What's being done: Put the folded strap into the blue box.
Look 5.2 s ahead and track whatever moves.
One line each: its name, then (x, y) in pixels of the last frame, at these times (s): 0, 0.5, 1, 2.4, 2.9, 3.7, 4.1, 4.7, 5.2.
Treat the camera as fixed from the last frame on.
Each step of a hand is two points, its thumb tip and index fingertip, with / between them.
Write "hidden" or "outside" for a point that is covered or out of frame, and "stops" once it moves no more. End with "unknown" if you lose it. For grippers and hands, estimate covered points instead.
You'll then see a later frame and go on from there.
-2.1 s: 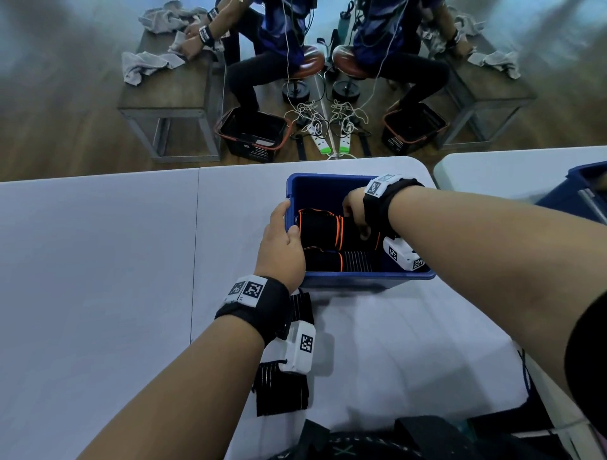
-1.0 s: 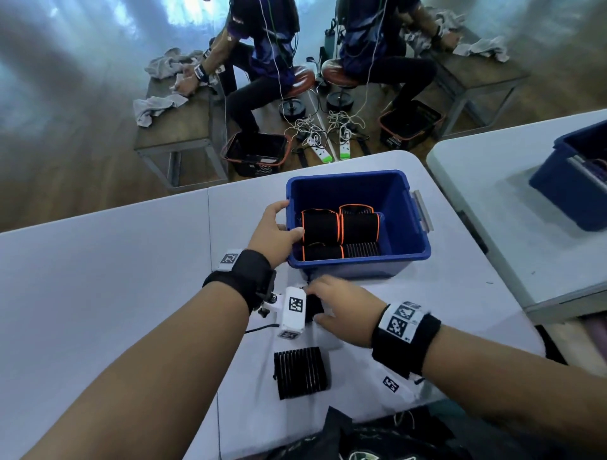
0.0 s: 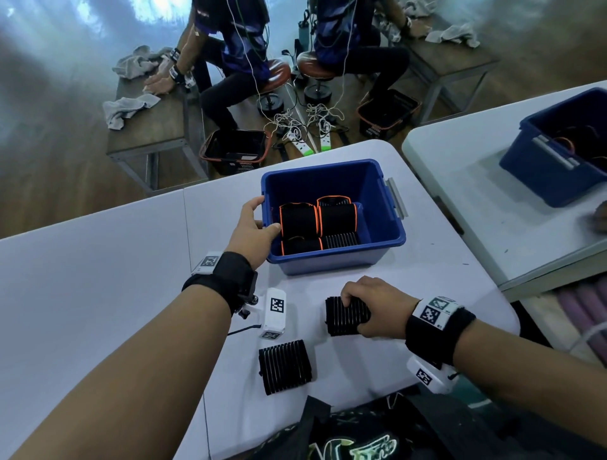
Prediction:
black folded strap with grey stripes: (345, 316) (344, 317) (356, 234) (342, 242) stops
black folded strap with grey stripes: (285, 366) (285, 366) (285, 366) (285, 366) (285, 366) (272, 373) (275, 378) (293, 373) (322, 277)
blue plastic box: (332, 215) (330, 216) (325, 215) (331, 233) (326, 234) (327, 236) (326, 237) (325, 239) (320, 237)
left hand: (276, 224)/(263, 198) (275, 224)/(263, 197) (275, 223)/(263, 195) (276, 247)/(261, 219) stops
right hand: (362, 327)/(346, 306) (363, 332)/(349, 314) (365, 254)/(364, 230) (346, 243)/(345, 230) (341, 235)/(336, 220) (285, 379)/(268, 356) (284, 384)/(272, 358) (301, 373)/(291, 354) (326, 260)/(317, 251)

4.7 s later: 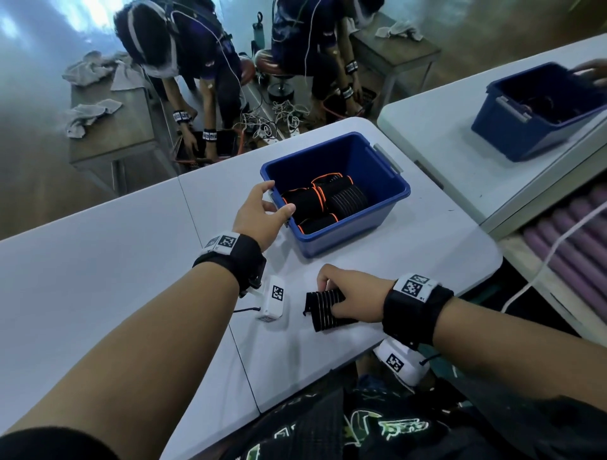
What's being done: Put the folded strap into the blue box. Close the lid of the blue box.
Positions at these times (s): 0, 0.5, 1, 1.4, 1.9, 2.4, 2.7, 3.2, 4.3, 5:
black folded strap with grey stripes: (328, 309) (349, 211) (315, 194) (308, 209) (308, 210) (314, 204) (314, 204) (310, 207) hidden hidden
right hand: (335, 308)/(324, 293) (349, 197)/(340, 190) (323, 178)/(313, 175) (311, 198)/(304, 197) (303, 197)/(302, 196) (342, 172)/(338, 166) (359, 191)/(355, 184) (319, 206)/(318, 193) unknown

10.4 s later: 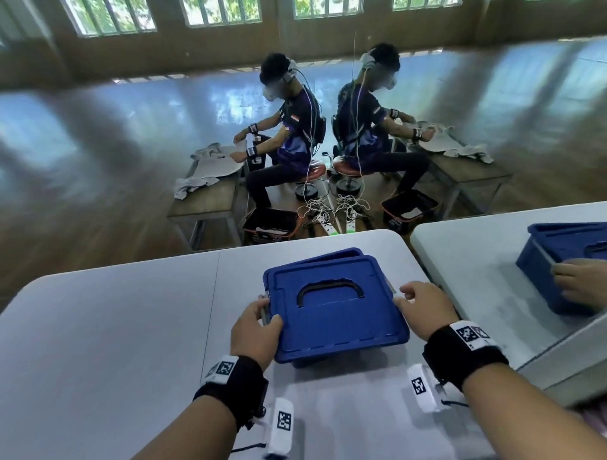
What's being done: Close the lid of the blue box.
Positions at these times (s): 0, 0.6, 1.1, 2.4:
blue lid with black handle: (336, 306) (334, 296) (329, 297) (312, 300)
blue plastic box: (332, 318) (336, 314) (332, 313) (315, 317)
left hand: (278, 316)/(272, 300) (282, 314)/(279, 302) (266, 308)/(256, 298) (262, 313)/(249, 301)
right hand: (398, 298)/(399, 293) (385, 283)/(384, 275) (390, 289)/(389, 278) (357, 290)/(362, 279)

